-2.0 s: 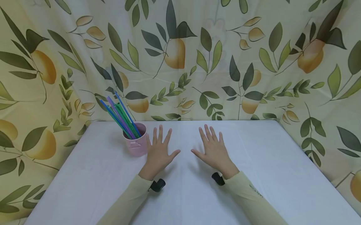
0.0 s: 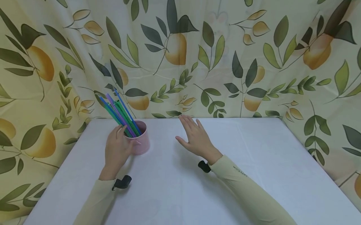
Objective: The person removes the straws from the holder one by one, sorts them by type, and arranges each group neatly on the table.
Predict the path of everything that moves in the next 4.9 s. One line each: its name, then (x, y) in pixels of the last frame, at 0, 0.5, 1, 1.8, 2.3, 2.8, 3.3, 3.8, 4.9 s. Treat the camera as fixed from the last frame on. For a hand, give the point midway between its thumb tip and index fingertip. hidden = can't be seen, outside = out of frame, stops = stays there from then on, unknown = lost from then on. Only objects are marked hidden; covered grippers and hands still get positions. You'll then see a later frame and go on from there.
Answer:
blue straw: (128, 112) (128, 112) (128, 112) (128, 112) (128, 112) (128, 112) (131, 111) (137, 100) (176, 106)
right hand: (184, 127) (175, 125) (163, 119) (145, 115) (141, 115) (137, 117) (139, 115) (143, 99) (182, 107)

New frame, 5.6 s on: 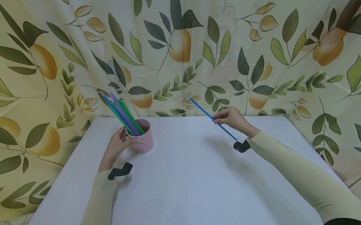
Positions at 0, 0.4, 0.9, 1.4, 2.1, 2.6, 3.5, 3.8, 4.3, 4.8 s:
blue straw: (214, 120) (226, 126) (224, 131) (224, 133) stops
right hand: (220, 120) (230, 125) (230, 131) (229, 133) (229, 135) (227, 134) (228, 124) (225, 115) (202, 105) (174, 103)

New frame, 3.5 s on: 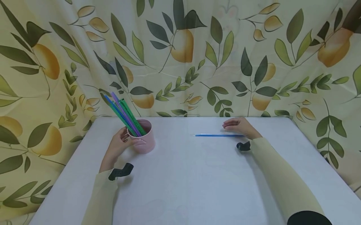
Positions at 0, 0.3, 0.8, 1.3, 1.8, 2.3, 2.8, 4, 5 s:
right hand: (230, 126) (227, 116) (204, 106) (176, 104) (157, 111) (147, 114) (142, 118) (141, 123) (141, 126)

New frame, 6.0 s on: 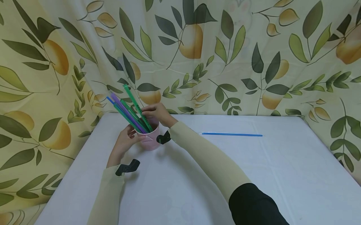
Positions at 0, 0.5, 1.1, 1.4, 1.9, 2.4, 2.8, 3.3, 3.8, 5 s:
green wrapped straw: (139, 110) (138, 104) (139, 86) (150, 92) (178, 113) (205, 125) (226, 132) (239, 136) (241, 140) (235, 144)
right hand: (148, 111) (146, 104) (148, 88) (158, 94) (185, 114) (212, 127) (231, 133) (245, 138) (247, 140) (240, 143)

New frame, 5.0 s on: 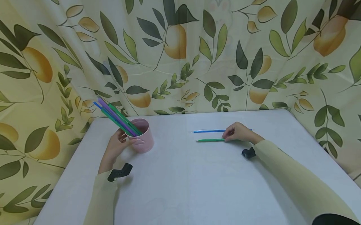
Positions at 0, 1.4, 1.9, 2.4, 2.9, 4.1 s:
right hand: (230, 139) (229, 128) (215, 116) (193, 108) (172, 105) (134, 118)

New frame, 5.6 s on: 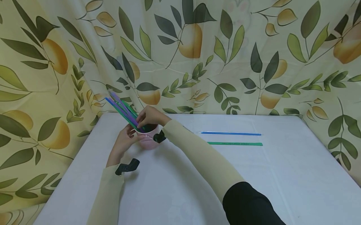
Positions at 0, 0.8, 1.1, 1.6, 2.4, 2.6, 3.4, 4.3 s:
purple wrapped straw: (130, 114) (129, 112) (129, 108) (128, 92) (146, 90) (152, 96) (201, 110) (228, 113)
right hand: (144, 125) (142, 119) (142, 114) (140, 99) (158, 99) (167, 105) (210, 113) (236, 115)

